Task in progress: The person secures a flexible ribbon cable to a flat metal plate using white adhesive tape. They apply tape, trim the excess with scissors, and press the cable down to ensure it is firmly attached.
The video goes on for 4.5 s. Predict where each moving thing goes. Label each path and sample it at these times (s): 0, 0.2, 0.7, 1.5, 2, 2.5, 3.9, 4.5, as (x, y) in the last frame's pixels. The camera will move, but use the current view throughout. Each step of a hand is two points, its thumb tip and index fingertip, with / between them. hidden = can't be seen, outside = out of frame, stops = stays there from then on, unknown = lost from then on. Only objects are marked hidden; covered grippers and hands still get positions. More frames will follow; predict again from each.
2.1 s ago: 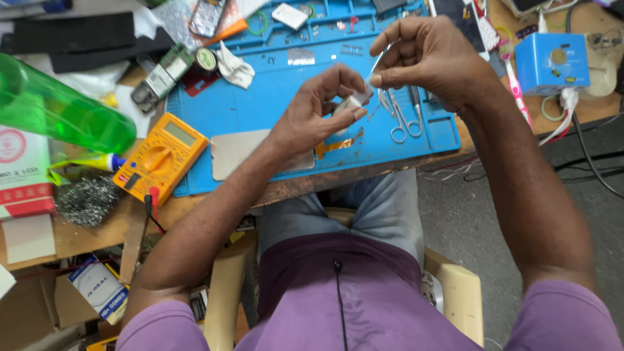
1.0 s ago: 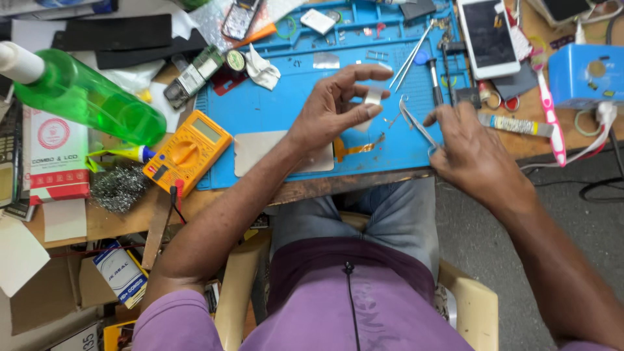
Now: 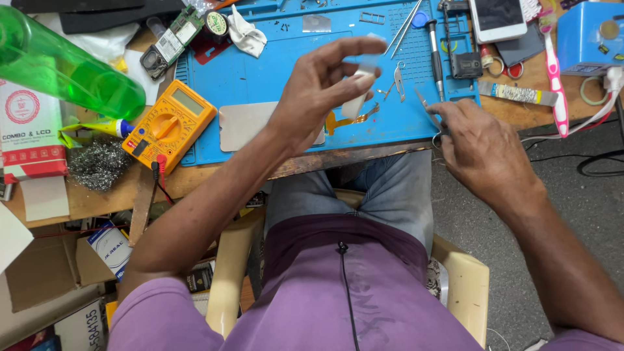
white tape roll: (356, 98) (343, 131) (345, 125) (351, 124) (371, 125) (369, 125) (370, 130) (370, 131)
small steel scissors: (432, 117) (435, 120) (430, 107) (422, 86) (424, 88) (436, 98) (427, 146) (434, 148)
flat metal plate with orange ribbon cable: (263, 126) (263, 126) (263, 126) (262, 137) (266, 137) (265, 142) stops
left hand: (370, 86)/(379, 48) (352, 118)/(357, 83) (355, 115)/(353, 80) (361, 115)/(361, 79) (385, 117)/(389, 82) (383, 118)/(388, 85) (384, 126)/(388, 91) (384, 127)/(387, 91)
right hand: (446, 136)/(435, 108) (453, 138)/(438, 104) (392, 130)/(377, 118) (391, 131)/(408, 126) (404, 121)/(405, 111) (445, 131)/(444, 122) (468, 151)/(438, 134) (459, 146)/(456, 139)

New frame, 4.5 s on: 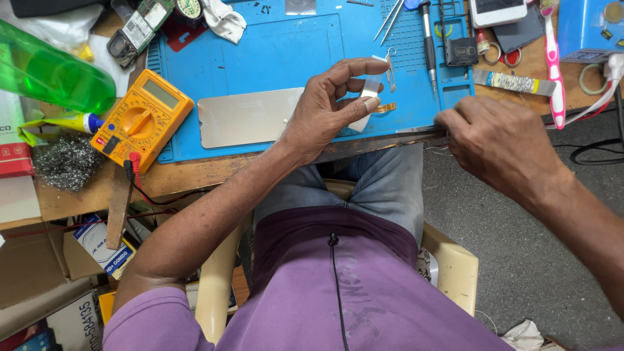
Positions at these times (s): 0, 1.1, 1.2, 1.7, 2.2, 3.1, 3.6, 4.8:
white tape roll: (363, 111) (363, 137) (363, 138) (363, 139) (365, 139) (364, 134) (313, 199) (313, 199)
small steel scissors: (429, 130) (420, 138) (418, 138) (421, 136) (459, 93) (452, 82) stops
small piece of translucent tape: hidden hidden hidden hidden (394, 82) (405, 69) (394, 117) hidden
left hand: (377, 106)/(382, 68) (379, 134)/(394, 102) (379, 135)/(395, 103) (380, 139)/(398, 105) (380, 144)/(396, 96) (377, 134)/(393, 95) (361, 102)/(378, 74) (358, 157)/(364, 115)
right hand: (454, 128)/(451, 121) (424, 169)/(424, 146) (420, 168)/(424, 144) (424, 163)/(421, 146) (460, 126)/(480, 101) (421, 53)/(416, 64) (399, 110)/(398, 111) (383, 102)/(384, 96)

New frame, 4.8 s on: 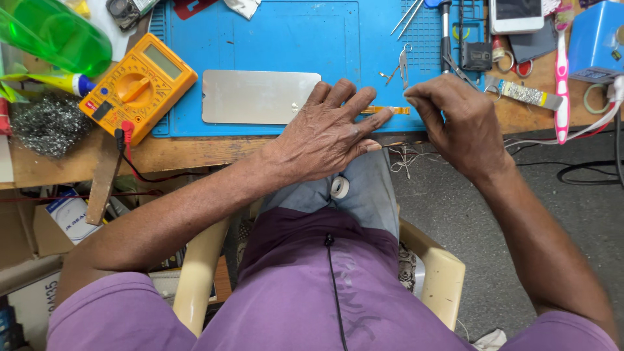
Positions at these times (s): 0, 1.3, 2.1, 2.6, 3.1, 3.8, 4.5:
white tape roll: (338, 187) (338, 187) (338, 187) (352, 199) (367, 223) (363, 73) (363, 73)
small piece of translucent tape: hidden (400, 102) (408, 118) stops
left hand: (377, 152)/(389, 111) (363, 147)/(373, 103) (346, 156)/(358, 109) (344, 214)/(354, 185) (361, 234)/(367, 206) (388, 146)/(408, 113) (362, 161)/(371, 117)
right hand: (410, 99)/(412, 93) (374, 147)/(401, 96) (392, 162)/(415, 114) (393, 203)/(396, 190) (418, 201)/(423, 189) (399, 159)/(416, 121) (395, 163)/(411, 126)

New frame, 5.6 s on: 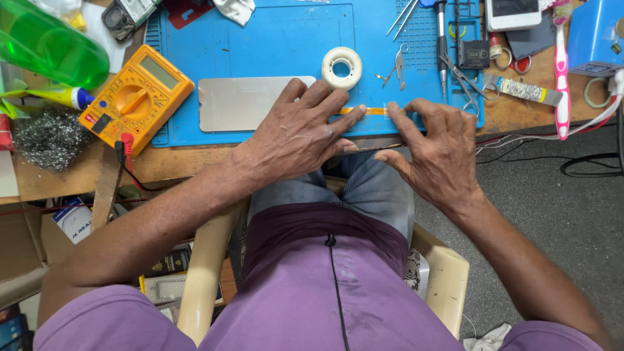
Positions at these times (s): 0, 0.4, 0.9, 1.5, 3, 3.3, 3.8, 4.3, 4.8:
small steel scissors: (464, 83) (464, 83) (456, 92) (478, 79) stops
small scalpel blade: (400, 67) (400, 67) (400, 67) (403, 80) (400, 118) (422, 115) (389, 117) (384, 116) (382, 116)
left hand: (354, 153)/(359, 109) (349, 149)/(356, 111) (345, 158)/(355, 114) (353, 159)/(357, 116) (394, 122)/(388, 122) (360, 139)/(360, 123) (362, 161)/(365, 121) stops
right hand: (375, 161)/(394, 110) (444, 120)/(452, 92) (455, 101)/(458, 81) (407, 86)/(405, 73) (407, 119)/(411, 122) (431, 116)/(438, 111) (394, 122)/(398, 115) stops

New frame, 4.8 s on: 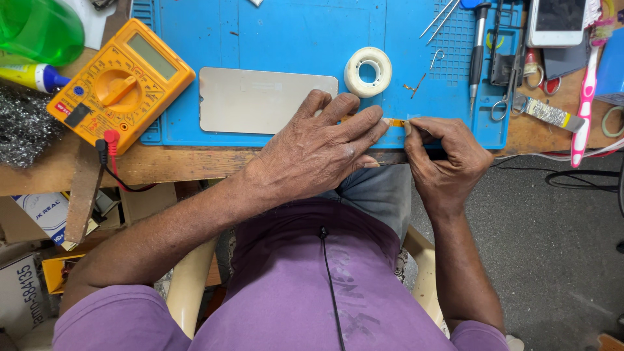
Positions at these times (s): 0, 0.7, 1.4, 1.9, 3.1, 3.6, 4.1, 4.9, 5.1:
flat metal plate with orange ribbon cable: (268, 101) (268, 101) (268, 101) (279, 118) (267, 99) stops
small scalpel blade: (409, 122) (406, 122) (443, 119) (453, 144) (404, 117) (402, 118) (400, 118) (428, 118) (421, 125)
left hand: (373, 169)/(381, 120) (372, 169)/(380, 120) (373, 168)/(384, 124) (302, 120)/(327, 93) (364, 182)/(379, 121) (365, 181)/(380, 122) (364, 181)/(378, 121) (368, 178)/(384, 126) (369, 179)/(385, 130)
right hand: (412, 126)/(417, 120) (410, 127)/(417, 119) (450, 122)/(456, 123) (449, 143)/(455, 144) (408, 135)/(412, 125) (404, 135)/(407, 126) (403, 136)/(405, 126) (433, 129)/(440, 106) (422, 125)/(425, 118)

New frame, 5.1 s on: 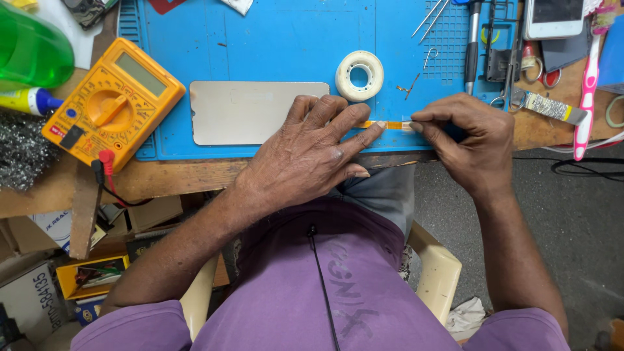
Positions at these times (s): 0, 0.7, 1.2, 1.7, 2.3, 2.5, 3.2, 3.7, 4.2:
small scalpel blade: (411, 124) (423, 123) (424, 134) (499, 228) (452, 230) (474, 210) hidden hidden hidden
left hand: (364, 179)/(377, 129) (362, 180)/(378, 126) (422, 144)/(416, 128) (252, 217)/(238, 210) (214, 210)/(194, 194) (213, 180)/(192, 177) unknown
right hand: (415, 121)/(418, 114) (424, 112)/(430, 114) (425, 137)/(435, 128) (491, 229)/(495, 232) (457, 231)/(456, 234) (472, 214)/(473, 218) outside outside outside

